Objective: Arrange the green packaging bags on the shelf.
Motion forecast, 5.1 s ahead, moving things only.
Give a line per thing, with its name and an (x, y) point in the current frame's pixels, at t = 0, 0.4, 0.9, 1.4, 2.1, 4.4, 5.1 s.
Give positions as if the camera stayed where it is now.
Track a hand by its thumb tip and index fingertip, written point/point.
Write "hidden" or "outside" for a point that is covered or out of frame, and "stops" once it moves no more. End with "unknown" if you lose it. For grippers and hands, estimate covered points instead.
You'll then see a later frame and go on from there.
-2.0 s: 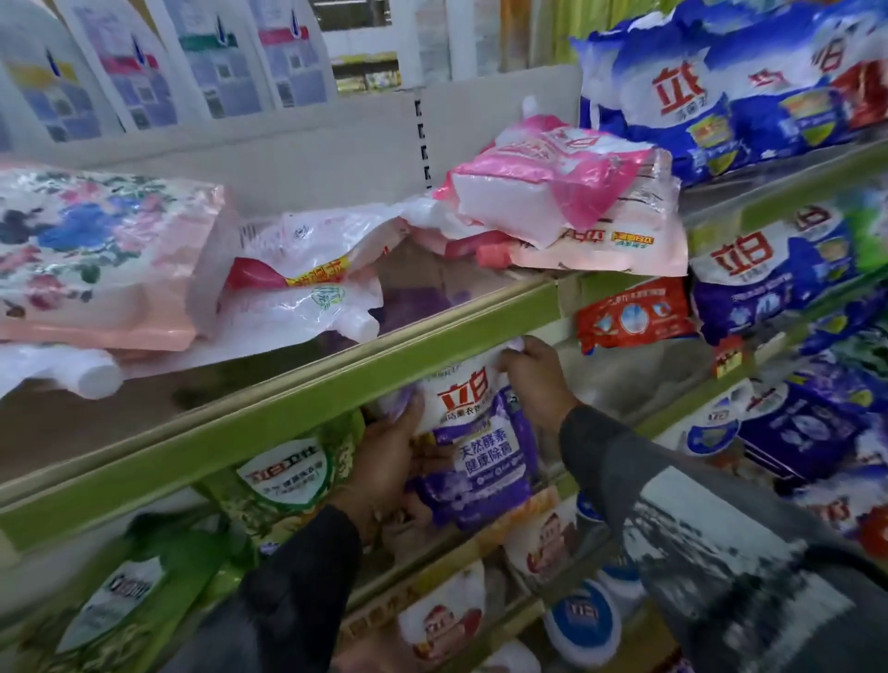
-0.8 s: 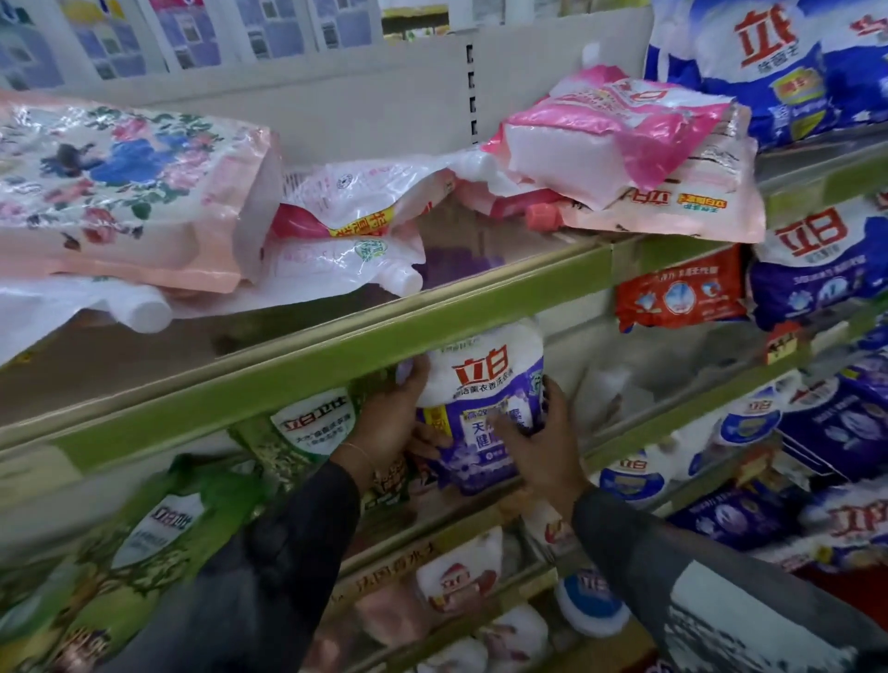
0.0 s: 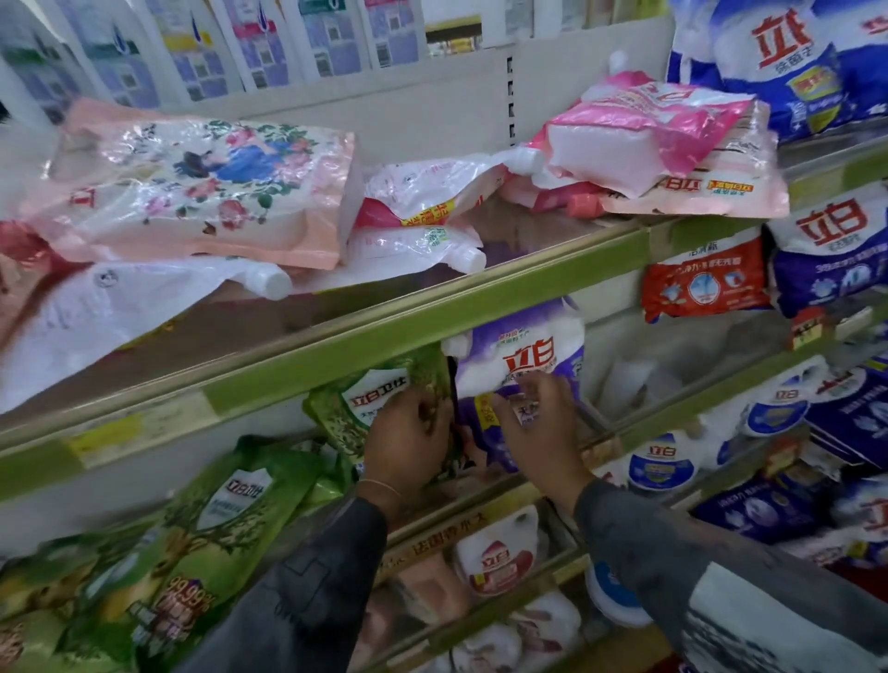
purple and white detergent pouch: (519, 377) (539, 398) stops
green deer-print detergent pouch: (35, 611) (35, 611) (35, 611) (35, 611) (23, 610) (13, 562) hidden
green deer-print detergent pouch: (208, 541) (208, 541) (249, 523) (261, 521) (265, 523) (221, 515) (64, 569)
left hand: (445, 401)/(433, 416) (295, 505)/(298, 513) (142, 616)/(144, 600) (164, 563)/(160, 567) (134, 533)/(146, 530) outside outside
right hand: (496, 396)/(516, 383) (385, 486)/(390, 465) (218, 577)/(249, 570) (212, 524)/(213, 537) (244, 513)/(247, 505) (209, 484)/(217, 491) (46, 553)/(53, 556)

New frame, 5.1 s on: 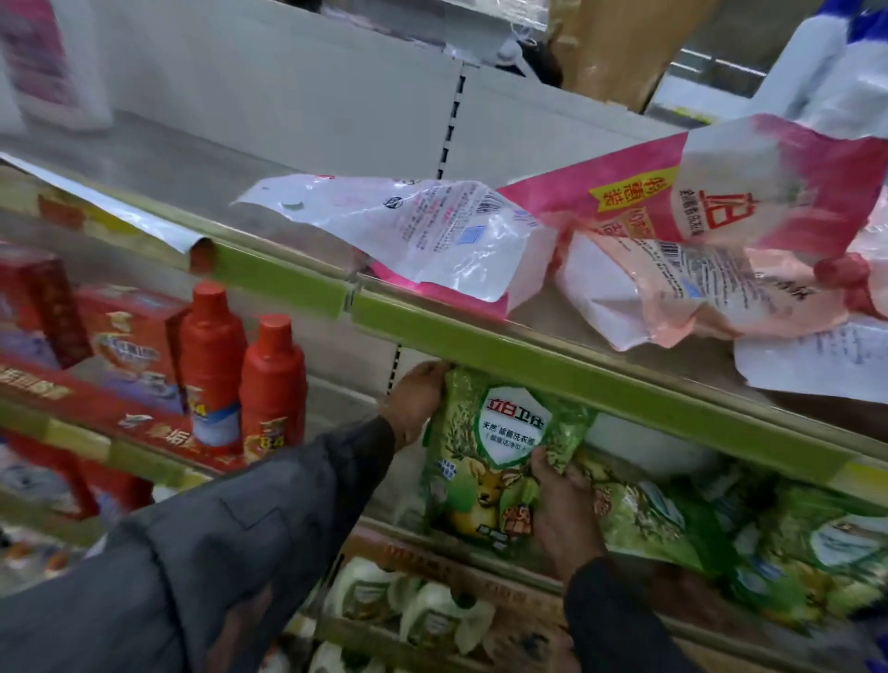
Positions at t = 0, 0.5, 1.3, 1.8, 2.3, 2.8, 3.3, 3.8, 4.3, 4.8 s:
green deer-print detergent pouch: (499, 455) (493, 463) (460, 434) (445, 428) stops
green deer-print detergent pouch: (649, 516) (649, 516) (649, 516) (649, 516) (649, 516) (649, 516) (645, 508) (659, 496) (653, 503) (671, 506)
left hand: (450, 366)/(467, 381) (420, 386)/(459, 415) (411, 364)/(449, 391) (387, 359)/(416, 387) (396, 405)/(415, 427) (529, 499)/(521, 480) (581, 504)/(560, 476) (635, 476)/(591, 435) (648, 474)/(629, 450) (636, 427)/(646, 442)
right hand: (532, 446)/(526, 450) (498, 479)/(510, 471) (451, 464)/(465, 442) (449, 444)/(470, 421) (501, 456)/(501, 460) (601, 522)/(592, 525) (656, 504)/(637, 521) (633, 495)/(634, 482) (657, 480)/(653, 461) (709, 442)/(696, 446)

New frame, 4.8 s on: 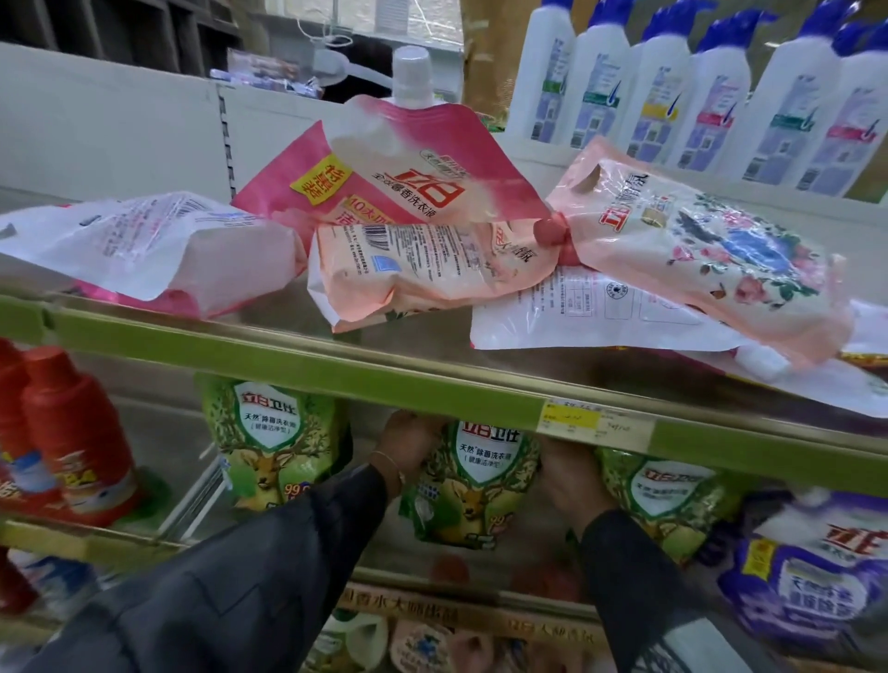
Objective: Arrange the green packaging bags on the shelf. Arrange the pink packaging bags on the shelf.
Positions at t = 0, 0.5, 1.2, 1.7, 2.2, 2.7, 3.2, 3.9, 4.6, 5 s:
green deer-print detergent pouch: (475, 479) (476, 478) (482, 478) (475, 473) (479, 477) (450, 476) stops
pink and white detergent pouch: (160, 253) (160, 253) (160, 253) (160, 253) (160, 253) (160, 253) (160, 253) (61, 229) (169, 228) (211, 194)
left hand: (452, 408)/(458, 421) (453, 409)/(458, 415) (452, 461)/(434, 449) (445, 471)/(436, 441) (456, 492)/(467, 497) (376, 431)/(385, 431) (217, 317)/(240, 301) (101, 208)/(124, 185) (112, 136)/(135, 126) (125, 83)/(24, 16)
right hand: (520, 412)/(517, 418) (506, 436)/(509, 429) (508, 481)/(516, 474) (488, 491)/(498, 478) (493, 507)/(494, 493) (373, 461)/(359, 462) (251, 336)/(252, 311) (99, 289)/(140, 222) (149, 192)/(146, 187) (243, 127)/(222, 137)

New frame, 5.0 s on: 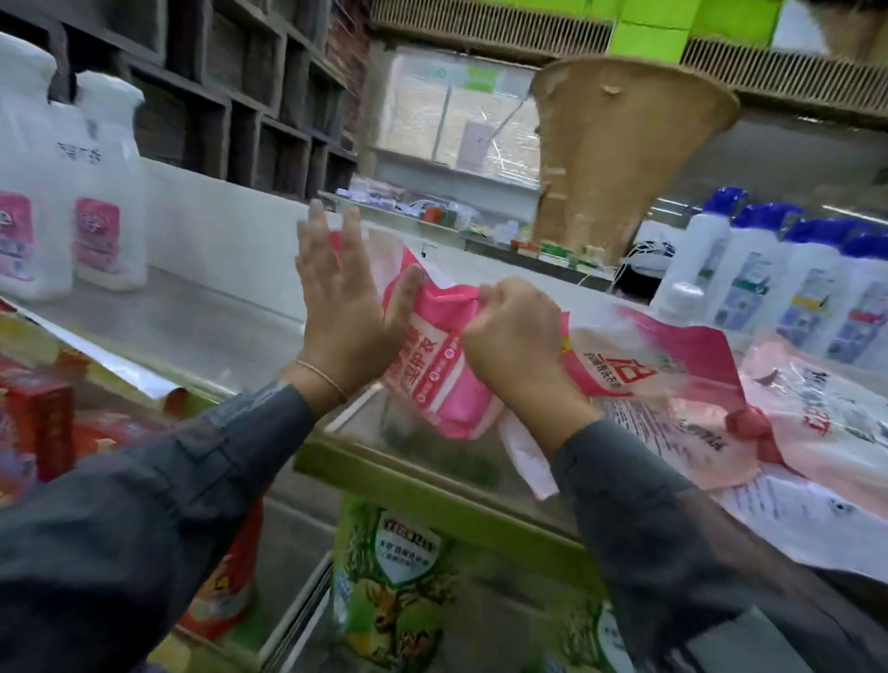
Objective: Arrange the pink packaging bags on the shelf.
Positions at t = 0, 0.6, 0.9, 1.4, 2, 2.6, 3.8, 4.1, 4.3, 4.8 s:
pink and white detergent pouch: (423, 340) (428, 318) (433, 308) (446, 287) (459, 300) (452, 295) (460, 303) stops
pink and white detergent pouch: (645, 361) (645, 361) (645, 361) (645, 361) (645, 361) (645, 361) (635, 345) (636, 344) (633, 337) (610, 335)
left hand: (416, 268)/(352, 214) (396, 243)/(292, 255) (387, 226)/(274, 263) (437, 234)/(330, 238) (468, 203)/(375, 148) (454, 291)/(409, 268) (391, 244)/(417, 259) (394, 176)/(413, 198) (462, 164)/(412, 80) (683, 280)/(619, 243)
right hand: (494, 307)/(489, 319) (544, 292)/(526, 319) (559, 300)/(534, 321) (570, 316)/(545, 318) (524, 307)/(520, 309) (515, 312)/(521, 345) (582, 365)/(589, 380) (582, 349)/(590, 365) (597, 331)/(616, 346) (619, 299)/(669, 295)

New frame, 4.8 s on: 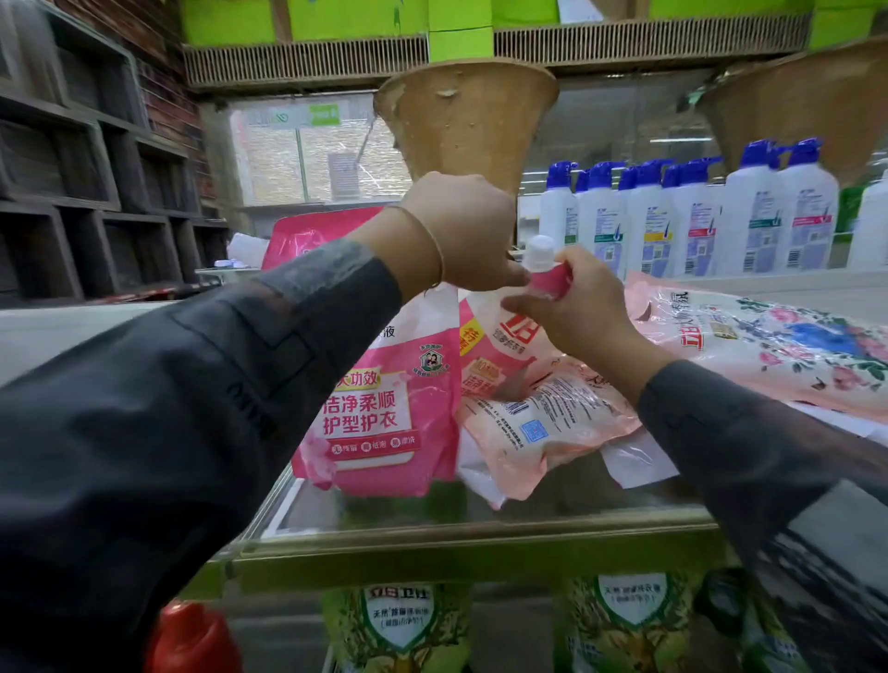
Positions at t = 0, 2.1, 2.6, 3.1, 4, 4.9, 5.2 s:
pink and white detergent pouch: (372, 354) (372, 354) (372, 354) (371, 342) (359, 340) stops
pink and white detergent pouch: (502, 333) (461, 305) (464, 291) stops
peach floral detergent pouch: (548, 423) (548, 423) (548, 423) (548, 423) (548, 423) (549, 396) (567, 383)
right hand: (500, 295)/(540, 277) (467, 309)/(469, 326) (462, 256)/(448, 298) (412, 333)/(410, 349) (434, 337)/(426, 350) (623, 402)/(632, 409) (643, 384)/(649, 386)

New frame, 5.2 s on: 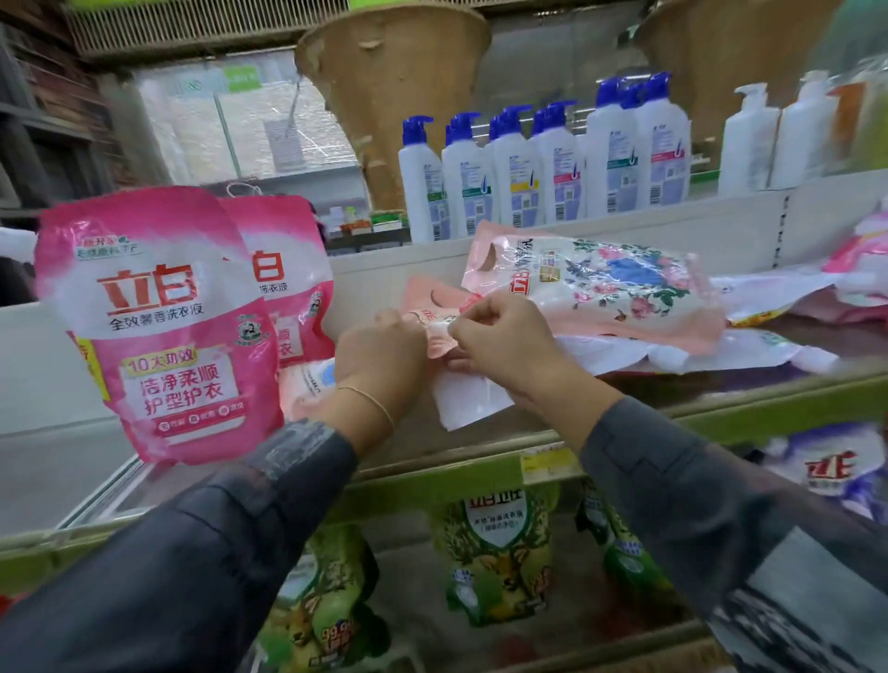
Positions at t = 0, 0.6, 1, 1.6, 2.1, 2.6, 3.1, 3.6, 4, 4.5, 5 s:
peach floral detergent pouch: (409, 340) (394, 275) (512, 219) (713, 126) (877, 197) outside (877, 229) outside outside outside (862, 219)
peach floral detergent pouch: (594, 284) (611, 289) stops
pink and white detergent pouch: (770, 296) (770, 296) (770, 296) (770, 296) (770, 296) (770, 296) (770, 296) (784, 291) (795, 288) (736, 247) (733, 158)
left hand: (411, 336)/(404, 326) (382, 215)/(356, 244) unknown
right hand: (458, 334)/(456, 335) (487, 297)/(487, 298) (516, 203)/(515, 223) (733, 125)/(684, 150) (878, 186)/outside outside outside outside outside outside outside

